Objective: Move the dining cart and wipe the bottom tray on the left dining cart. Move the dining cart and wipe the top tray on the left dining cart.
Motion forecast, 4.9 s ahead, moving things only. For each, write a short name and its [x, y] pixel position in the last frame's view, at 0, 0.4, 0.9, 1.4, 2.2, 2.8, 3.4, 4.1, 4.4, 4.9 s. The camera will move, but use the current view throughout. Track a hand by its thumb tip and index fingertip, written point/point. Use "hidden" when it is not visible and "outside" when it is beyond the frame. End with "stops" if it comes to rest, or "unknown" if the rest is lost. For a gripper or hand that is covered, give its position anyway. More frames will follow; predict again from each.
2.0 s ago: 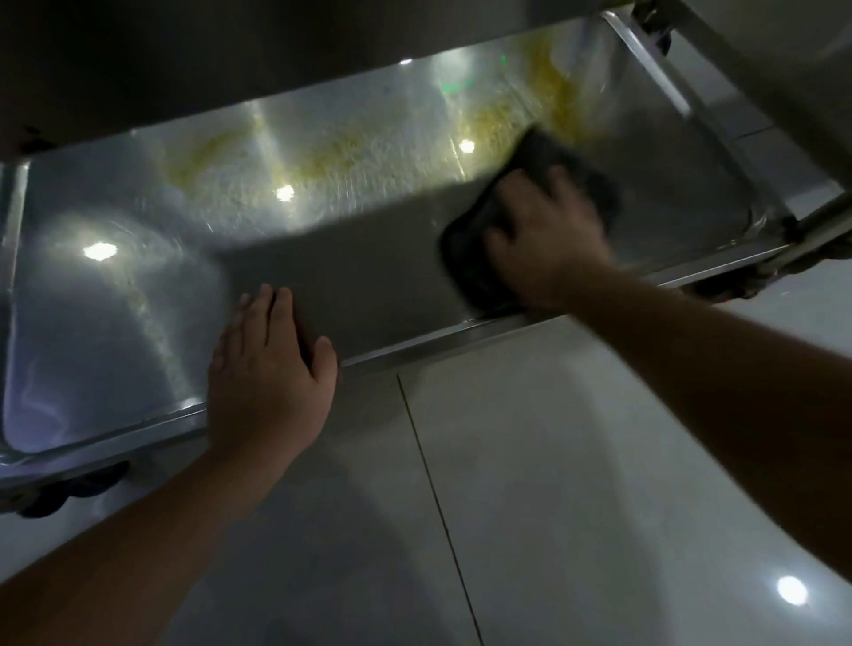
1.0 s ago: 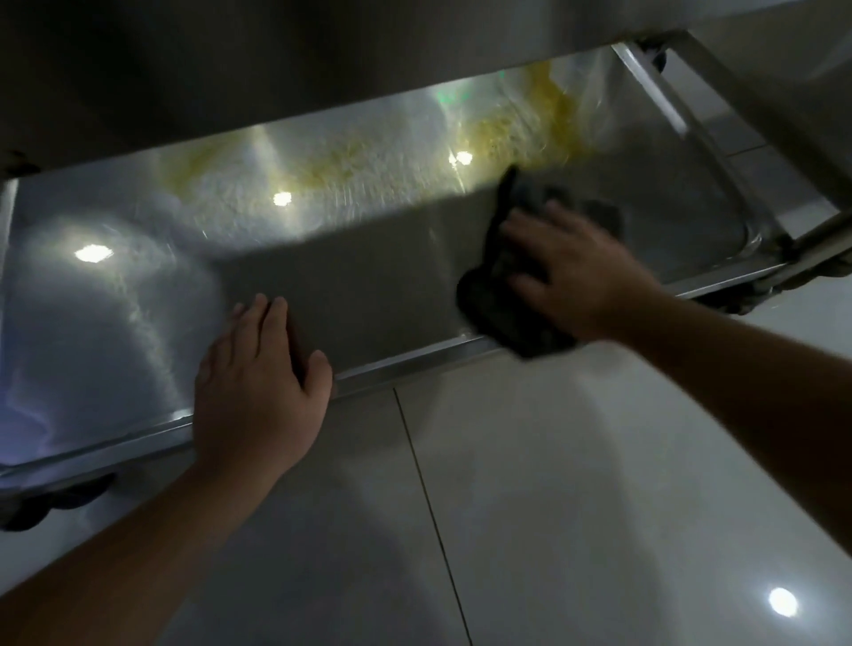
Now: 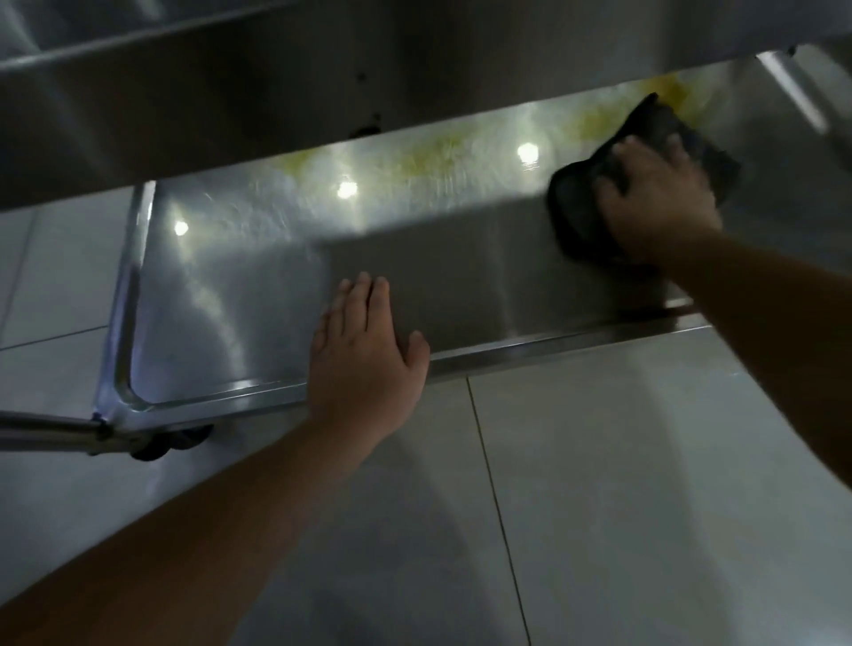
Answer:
dark cleaning cloth: [639, 184] [476, 215] [474, 297] [807, 228] [426, 461] hidden hidden hidden hidden hidden
left hand: [412, 326]/[377, 274] [257, 357]/[226, 317] [254, 371]/[223, 329] [250, 369]/[215, 331] [251, 387]/[223, 342] unknown
right hand: [597, 184]/[614, 151] [432, 224]/[460, 184] [435, 326]/[429, 267] [783, 214]/[838, 203] [387, 499]/[429, 465] unknown

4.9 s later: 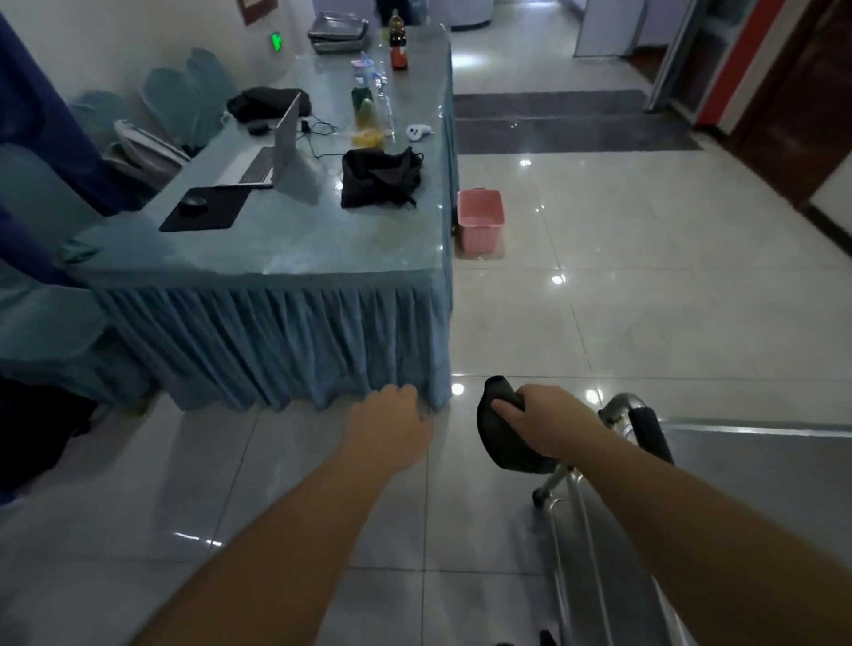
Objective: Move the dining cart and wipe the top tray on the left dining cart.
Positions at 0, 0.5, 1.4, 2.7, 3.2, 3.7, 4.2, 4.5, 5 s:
dark cleaning cloth: [511, 430] [516, 318] [635, 239] outside outside [849, 336] [798, 383] [757, 418] [753, 477]
left hand: [422, 410]/[412, 408] [460, 302]/[451, 300] [600, 200]/[599, 201] outside outside outside [845, 374]/[850, 391] [810, 409]/[814, 424] [784, 468]/[790, 483]
right hand: [494, 399]/[521, 421] [505, 297]/[523, 312] [636, 225]/[644, 240] outside outside outside/[848, 342] [819, 390]/[798, 389] [776, 427]/[758, 426] [770, 482]/[755, 483]

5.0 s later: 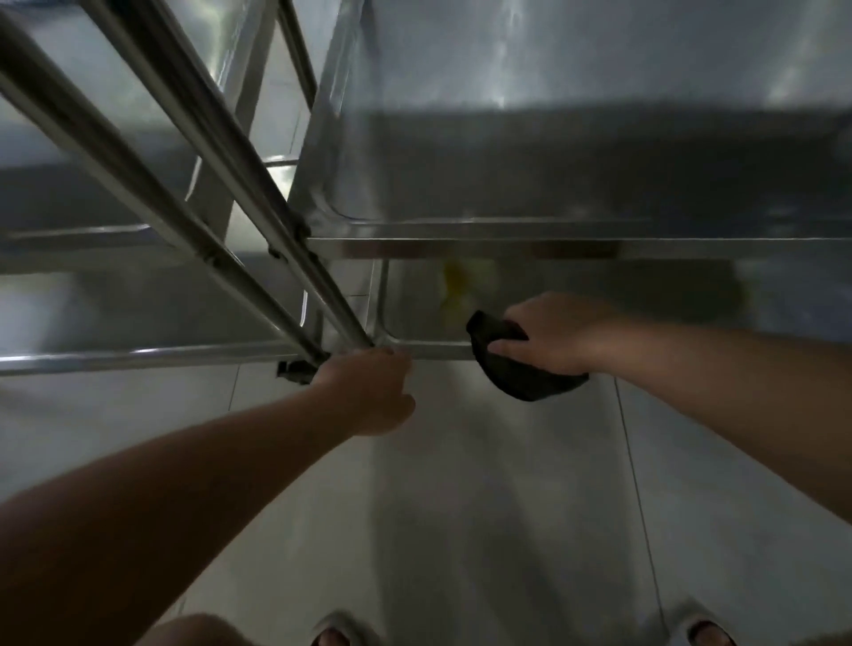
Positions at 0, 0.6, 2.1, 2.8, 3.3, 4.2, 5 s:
dark cleaning cloth: [519, 360] [429, 292] [575, 242] [396, 316] [413, 311] [542, 327] [626, 340]
left hand: [409, 394]/[401, 370] [374, 372]/[363, 376] [364, 316]/[362, 321] [363, 315]/[364, 321] [360, 313]/[362, 322] [379, 433]/[367, 424] [524, 328]/[502, 297]
right hand: [488, 342]/[519, 345] [412, 274]/[439, 280] [544, 235]/[569, 219] [378, 336]/[359, 305] [379, 310]/[384, 276] [521, 338]/[511, 305] [602, 345]/[603, 308]

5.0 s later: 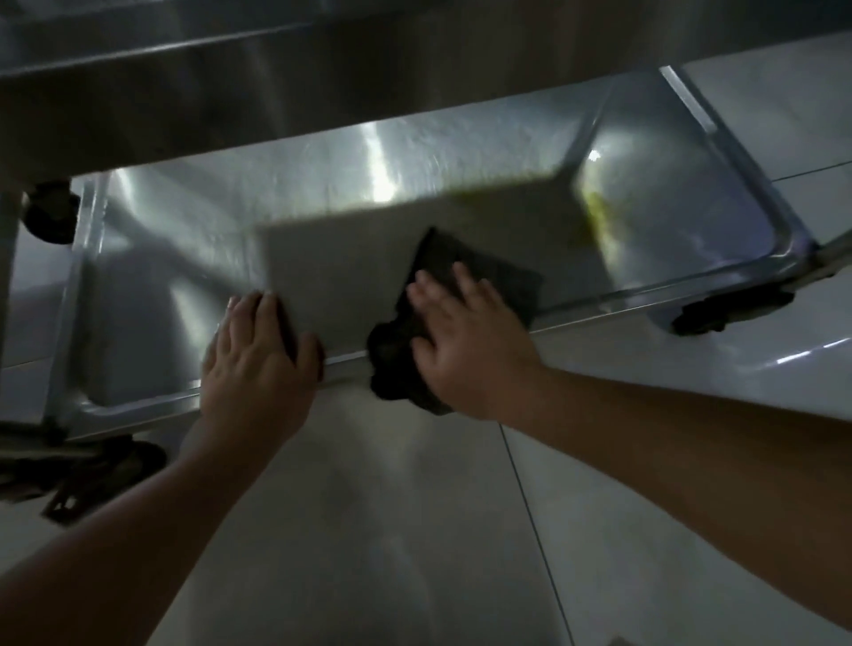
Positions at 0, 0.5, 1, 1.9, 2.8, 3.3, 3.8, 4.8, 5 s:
dark cleaning cloth: [450, 320] [711, 258] [532, 265] [540, 244] [421, 255] [395, 188] [457, 250] [691, 235] [593, 218]
left hand: [309, 338]/[269, 299] [305, 341]/[271, 299] [304, 345]/[271, 298] [300, 345]/[269, 298] [305, 344]/[272, 296] [255, 333]/[217, 294] [247, 334]/[211, 299] [258, 341]/[211, 298] [259, 340]/[213, 299]
right hand: [414, 336]/[414, 282] [675, 239]/[704, 208] [501, 276]/[498, 230] [498, 250]/[498, 213] [376, 269]/[365, 228] [346, 183]/[364, 151] [413, 256]/[408, 220] [678, 226]/[704, 208] [542, 210]/[573, 170]

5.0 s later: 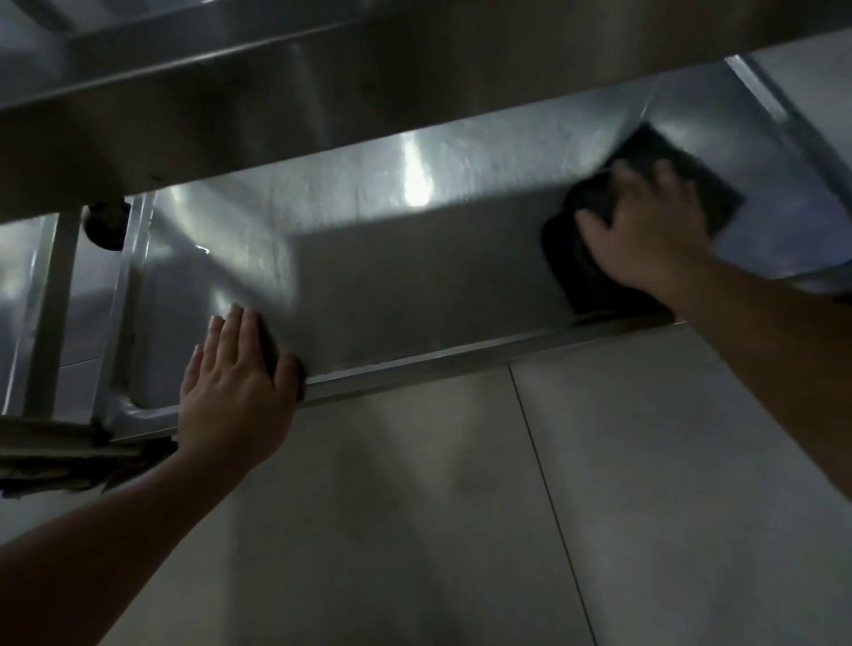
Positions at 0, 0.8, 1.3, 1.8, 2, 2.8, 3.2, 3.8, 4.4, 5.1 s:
dark cleaning cloth: [636, 224] [780, 217] [574, 315] [365, 357] [354, 372] hidden hidden hidden hidden hidden
right hand: [578, 215]/[614, 171] [747, 186]/[802, 169] [514, 335]/[544, 287] [364, 401]/[321, 360] [363, 407]/[316, 381] unknown

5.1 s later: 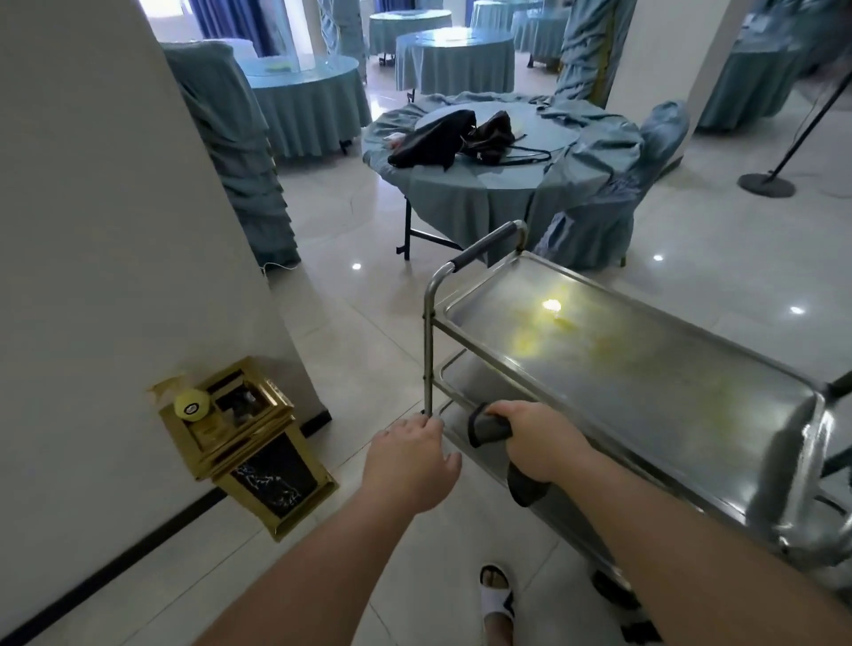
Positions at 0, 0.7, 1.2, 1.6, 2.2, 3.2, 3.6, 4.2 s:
dark cleaning cloth: [510, 449] [494, 310] [491, 306] [506, 304] [527, 270] [536, 262] [481, 328] [567, 283]
left hand: [458, 448]/[439, 420] [455, 297]/[446, 295] [459, 274]/[459, 273] [488, 254]/[489, 253] [515, 240]/[521, 235] [513, 236]/[517, 230] stops
right hand: [515, 437]/[481, 408] [500, 300]/[483, 295] [499, 298]/[489, 291] [513, 295]/[505, 288] [517, 276]/[529, 264] [513, 264]/[526, 256] [461, 328]/[471, 318] [547, 281]/[556, 277]

